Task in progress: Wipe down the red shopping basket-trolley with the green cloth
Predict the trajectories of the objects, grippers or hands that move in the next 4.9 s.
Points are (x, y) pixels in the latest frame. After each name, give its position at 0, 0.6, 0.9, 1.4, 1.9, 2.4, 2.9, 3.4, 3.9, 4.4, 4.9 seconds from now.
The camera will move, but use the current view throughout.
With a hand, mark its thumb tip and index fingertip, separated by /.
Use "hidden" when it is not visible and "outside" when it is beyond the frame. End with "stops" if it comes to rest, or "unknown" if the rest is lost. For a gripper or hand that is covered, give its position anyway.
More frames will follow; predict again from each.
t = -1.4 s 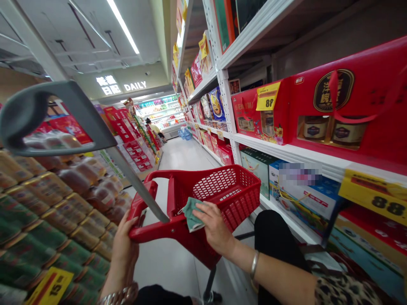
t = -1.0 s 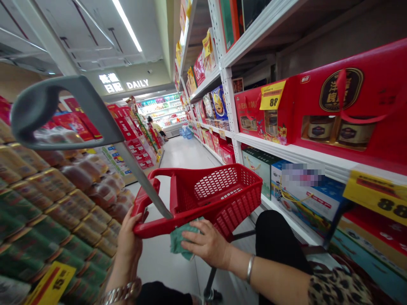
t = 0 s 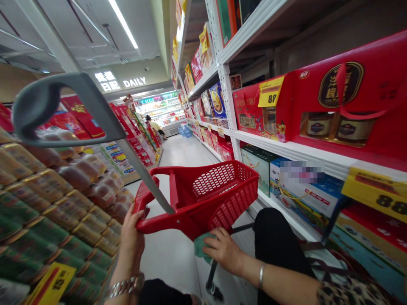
green cloth: (199, 234) (202, 220) (220, 210) (214, 209) (222, 199) (254, 182) (224, 208) (220, 219) (241, 186) (216, 193) (182, 210)

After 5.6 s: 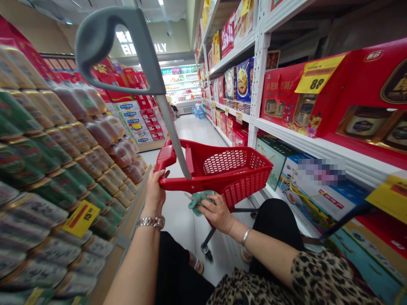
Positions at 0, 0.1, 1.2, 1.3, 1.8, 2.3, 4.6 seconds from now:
red shopping basket-trolley: (216, 177) (216, 177) (216, 178) (216, 177) (215, 177) (214, 179) (213, 169)
green cloth: (200, 202) (202, 205) (213, 193) (211, 194) (216, 204) (214, 196) (239, 164)
left hand: (163, 170)/(159, 162) (164, 171)/(160, 162) (164, 171)/(160, 163) (164, 171)/(160, 163) (165, 171)/(160, 163) (164, 171)/(159, 163) (153, 153)/(151, 156)
right hand: (202, 209)/(194, 209) (203, 213)/(197, 214) (219, 195)/(210, 193) (217, 197)/(208, 194) (218, 207)/(214, 209) (220, 200)/(214, 202) (246, 167)/(237, 163)

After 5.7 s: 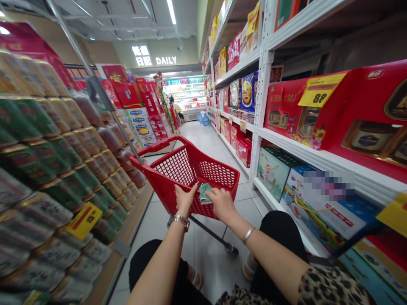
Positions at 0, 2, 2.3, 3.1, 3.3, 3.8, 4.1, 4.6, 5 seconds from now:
red shopping basket-trolley: (189, 176) (208, 180) (212, 177) (219, 179) (218, 180) (218, 177) (220, 177) (222, 179) (223, 174)
green cloth: (205, 193) (225, 190) (218, 188) (179, 170) (183, 175) (201, 192) (187, 182) (182, 166) (189, 178)
left hand: (194, 184)/(175, 183) (233, 231)/(231, 226) (234, 217)/(237, 215) (234, 214)/(236, 213) (234, 214)/(235, 211) (233, 213)/(236, 210) (233, 212)/(236, 210) (232, 213)/(237, 211) (235, 214)/(238, 211)
right hand: (214, 200)/(204, 193) (234, 191)/(220, 191) (227, 189)/(215, 191) (181, 173)/(183, 173) (186, 179)/(190, 179) (204, 197)/(208, 198) (189, 184)/(192, 185) (185, 171)/(186, 169) (191, 182)/(194, 182)

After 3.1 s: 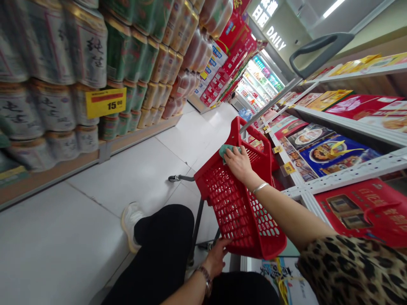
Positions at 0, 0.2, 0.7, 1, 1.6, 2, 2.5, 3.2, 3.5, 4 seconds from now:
red shopping basket-trolley: (242, 195) (241, 194) (243, 192) (244, 194) (246, 198) (250, 195) (253, 199) (257, 205) (256, 202) (255, 202)
green cloth: (226, 152) (224, 159) (221, 190) (222, 170) (226, 148) (216, 162) (211, 190) (240, 179) (238, 189) (230, 225)
right hand: (227, 158)/(225, 158) (224, 166)/(224, 168) (222, 199)/(221, 201) (224, 176)/(222, 176) (225, 156)/(224, 153) (215, 168)/(215, 169) (213, 192)/(213, 194) (240, 188)/(238, 188) (239, 198)/(237, 198) (232, 231)/(230, 234)

